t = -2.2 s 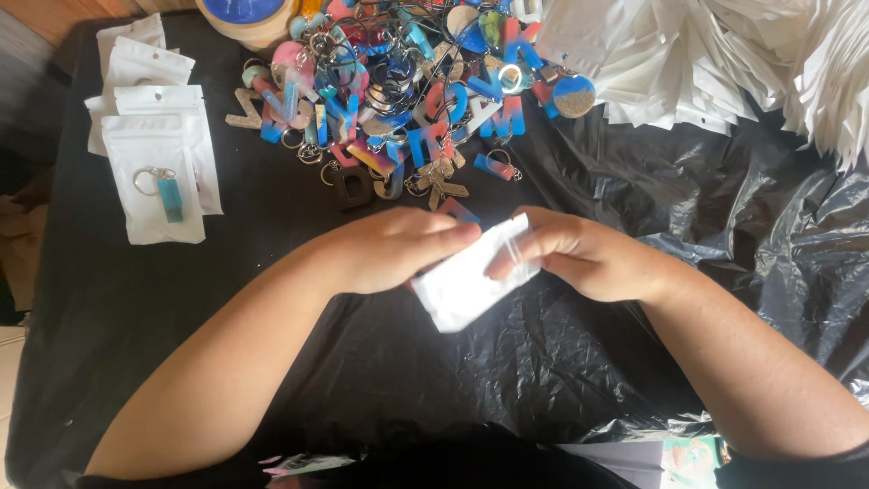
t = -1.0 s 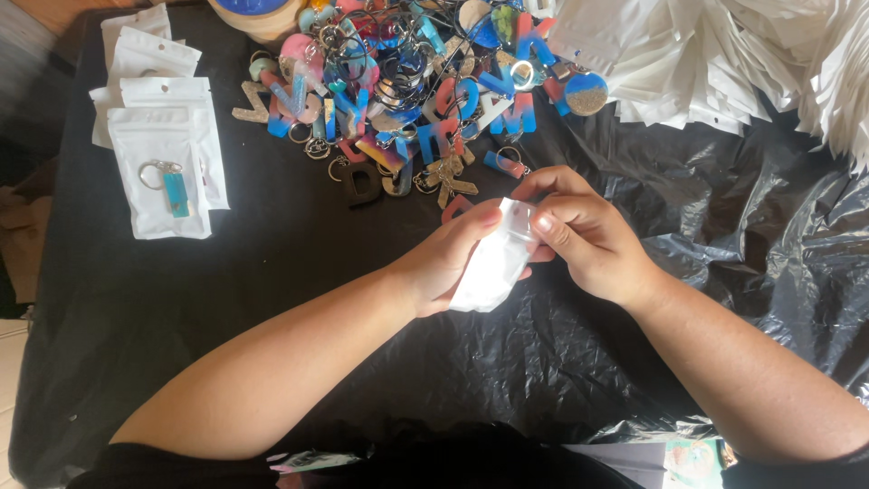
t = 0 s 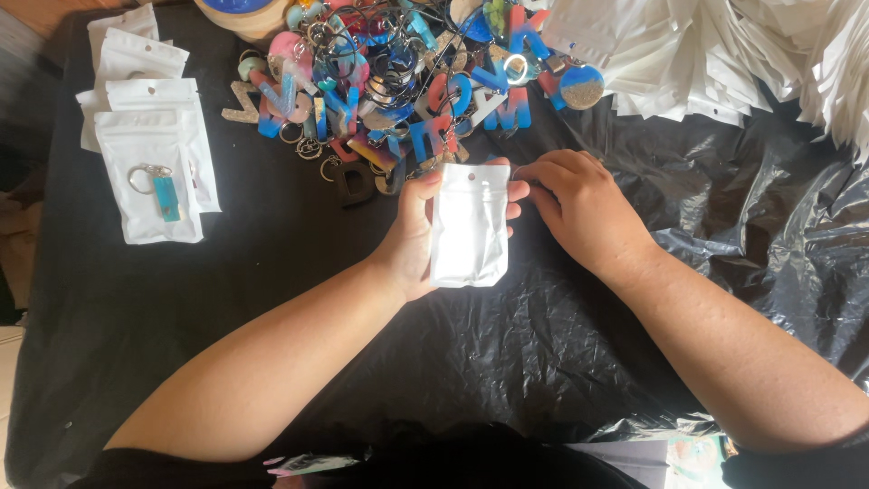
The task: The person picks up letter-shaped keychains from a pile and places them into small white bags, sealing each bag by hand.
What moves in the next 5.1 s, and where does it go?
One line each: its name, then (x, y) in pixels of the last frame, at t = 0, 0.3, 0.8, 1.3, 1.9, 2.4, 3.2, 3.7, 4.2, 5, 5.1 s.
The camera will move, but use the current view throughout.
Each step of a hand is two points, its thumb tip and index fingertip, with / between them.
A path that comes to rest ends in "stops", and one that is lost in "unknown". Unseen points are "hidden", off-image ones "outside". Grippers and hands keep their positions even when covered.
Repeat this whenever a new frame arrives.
small white zip bag: (470, 225) (473, 228) (473, 229) (472, 229) (474, 230) (475, 231) (480, 236) (485, 248) stops
pink and blue letter I keychain: hidden hidden hidden hidden hidden (539, 145) (537, 165) (510, 216) (504, 250) (504, 258) (494, 264)
left hand: (439, 171)/(503, 158) (446, 173)/(513, 164) (448, 174)/(510, 168) (446, 175)/(514, 167) (450, 178)/(516, 169) (450, 181)/(519, 171) (459, 185)/(527, 181) (484, 204)/(538, 212) stops
right hand: (530, 187)/(524, 176) (530, 196)/(527, 186) (533, 191)/(527, 179) (525, 196)/(519, 173) (529, 184)/(531, 186) (564, 158)/(554, 170) (563, 172)/(552, 173) (539, 203)/(529, 193) (556, 201)/(529, 165) (534, 208)/(524, 197) (540, 205)/(521, 201)

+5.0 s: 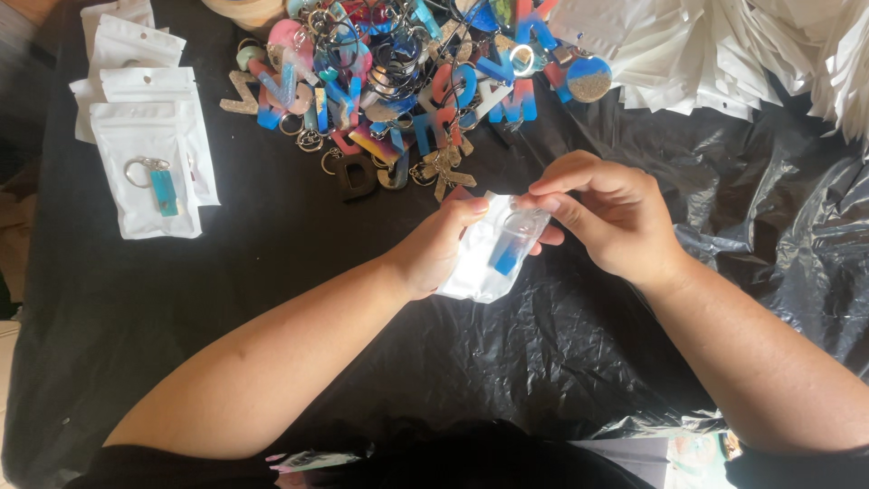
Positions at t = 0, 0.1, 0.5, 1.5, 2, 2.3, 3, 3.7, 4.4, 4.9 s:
small white zip bag: (493, 249) (491, 246) (490, 237) (533, 210) (519, 206) (512, 207) (515, 210) (516, 213) (516, 213) (524, 211)
pink and blue letter I keychain: (509, 253) (499, 259) (496, 252) (516, 238) (526, 230) (520, 233) (523, 235) (522, 234) (524, 234) (529, 232)
left hand: (491, 205)/(547, 212) (488, 199)/(544, 213) (477, 184)/(525, 199) (496, 202)/(531, 183) (512, 215)/(514, 191) (513, 203)/(513, 188) (510, 201)/(515, 195) (470, 193)/(487, 237) (471, 199)/(496, 231) (516, 210)/(523, 198)
right hand: (540, 202)/(530, 191) (546, 199)/(526, 195) (529, 213)/(519, 189) (591, 200)/(550, 192) (547, 190)/(525, 182) (525, 195)/(512, 181) (526, 190)/(517, 185) (562, 189)/(518, 206) (561, 192)/(523, 204) (576, 192)/(535, 216)

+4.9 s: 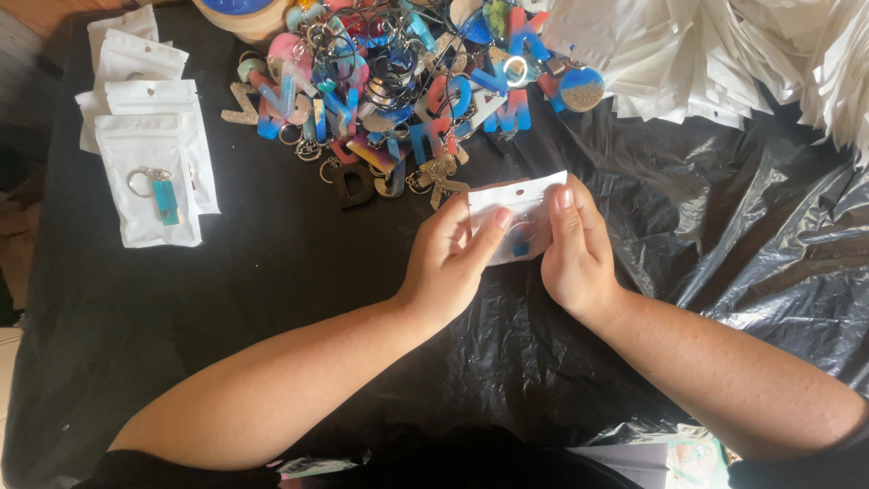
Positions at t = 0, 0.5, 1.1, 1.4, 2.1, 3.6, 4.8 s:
small white zip bag: (516, 219) (403, 128) (142, 207) (145, 209) (170, 216) (148, 193) (148, 193)
pink and blue letter I keychain: (520, 239) (412, 158) (154, 227) (146, 219) (177, 219) (166, 206) (166, 206)
left hand: (507, 218)/(514, 207) (404, 89)/(403, 104) (147, 193)/(106, 178) (164, 184)/(66, 160) (195, 181)/(93, 137) (245, 78)/(201, 42) (492, 202)/(519, 219)
right hand: (566, 201)/(527, 223) (602, 195)/(534, 191) (598, 188)/(528, 220) (599, 181)/(531, 218) (592, 180)/(526, 220) (640, 103)/(639, 61) (505, 239)/(516, 207)

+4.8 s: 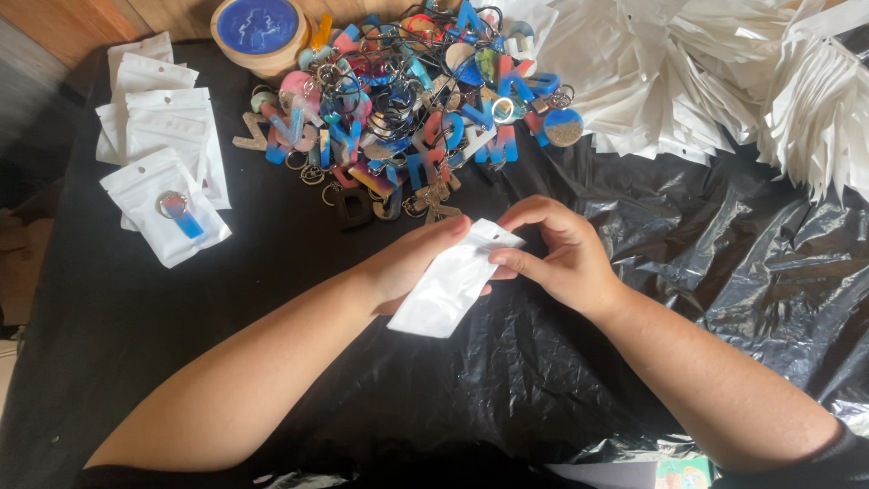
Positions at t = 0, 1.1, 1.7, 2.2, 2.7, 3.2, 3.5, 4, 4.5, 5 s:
long white zip bag: (455, 280) (465, 301) (454, 312) (453, 285) (448, 296) (443, 309) (469, 324) (458, 274) (399, 220) (404, 226)
pink and blue letter P keychain: (448, 234) (448, 234) (448, 234) (448, 234) (448, 234) (448, 234) (448, 234) (459, 237) (470, 240) (480, 243)
left hand: (481, 223)/(507, 240) (484, 251)/(507, 240) (471, 246)/(495, 248) (470, 231)/(508, 233) (478, 247)/(505, 239) (489, 271)/(503, 238) (494, 273)/(504, 242) (462, 230)/(486, 189) (353, 168)/(398, 125) (359, 177)/(406, 136)
right hand: (494, 258)/(504, 228) (494, 251)/(500, 245) (507, 267)/(505, 277) (507, 243)/(501, 250) (507, 263)/(492, 270) (497, 279)/(484, 285) (494, 283)/(489, 293) (532, 230)/(533, 192) (468, 271)/(458, 240) (470, 264)/(475, 235)

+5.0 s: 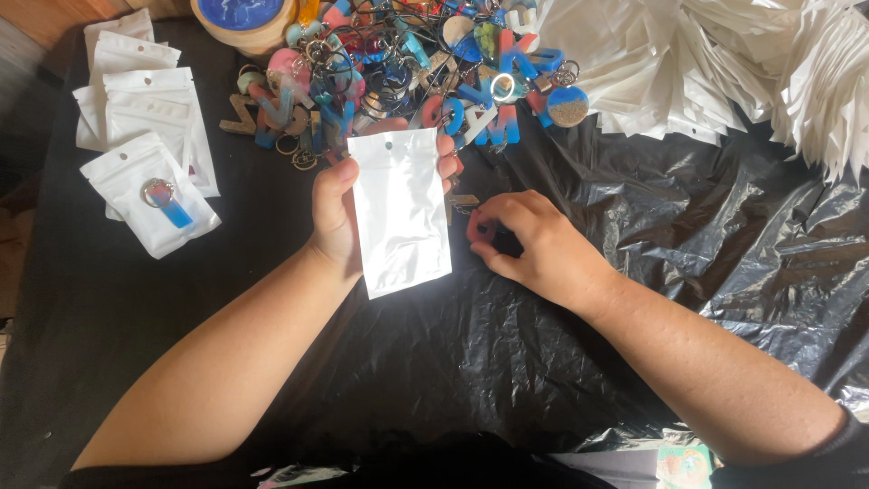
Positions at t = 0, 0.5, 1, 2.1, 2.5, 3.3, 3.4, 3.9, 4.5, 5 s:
long white zip bag: (401, 212) (405, 218) (419, 227) (439, 249) (463, 272) (468, 279) stops
pink and blue letter P keychain: (481, 228) (485, 222) (480, 232) (526, 196) (541, 180) (498, 203) (497, 204) (496, 213) (499, 224) (499, 229)
left hand: (352, 160)/(401, 116) (362, 165)/(413, 127) (387, 173)/(437, 140) (421, 189)/(470, 177) (448, 210)/(497, 201) (471, 218)/(498, 226) (470, 220)/(501, 228) (476, 219)/(506, 222) (481, 229)/(508, 223) (477, 233)/(511, 227)
right hand: (470, 250)/(475, 220) (508, 209)/(484, 204) (491, 234)/(482, 217) (542, 177)/(534, 168) (562, 163)/(556, 152) (531, 208)/(532, 190) (527, 206)/(526, 191) (525, 220)/(526, 205) (524, 223)/(526, 207) (525, 228)/(524, 208)

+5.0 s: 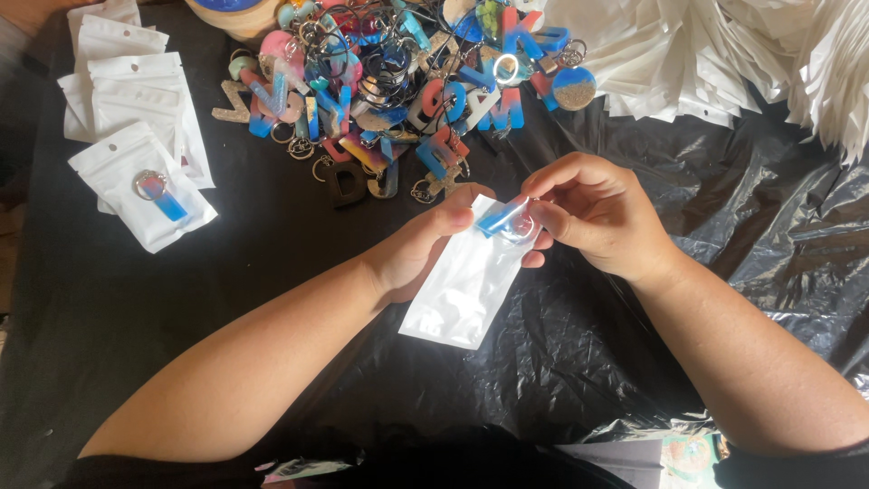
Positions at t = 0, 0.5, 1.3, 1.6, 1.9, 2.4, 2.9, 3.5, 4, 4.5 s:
long white zip bag: (468, 273) (470, 267) (467, 267) (464, 260) (464, 257) (463, 258) (465, 260) (471, 253) (508, 201) (494, 193)
pink and blue letter P keychain: (504, 217) (506, 213) (503, 226) (480, 245) (478, 243) (477, 245) (478, 250) (473, 254) (497, 206) (488, 203)
left hand: (482, 222)/(517, 215) (484, 224)/(514, 213) (483, 215)/(501, 205) (475, 209)/(499, 203) (468, 200)/(501, 194) (473, 204)/(503, 203) (475, 204)/(505, 206) (477, 201)/(510, 195) (473, 145)/(494, 144) (440, 144)/(477, 142)
right hand: (531, 217)/(529, 195) (527, 210)/(526, 191) (520, 220)/(517, 201) (530, 204)/(504, 203) (536, 197)/(513, 174) (521, 206)/(535, 189) (530, 199)/(524, 191) (512, 227)/(523, 153) (549, 175)/(596, 95) (569, 139)/(528, 119)

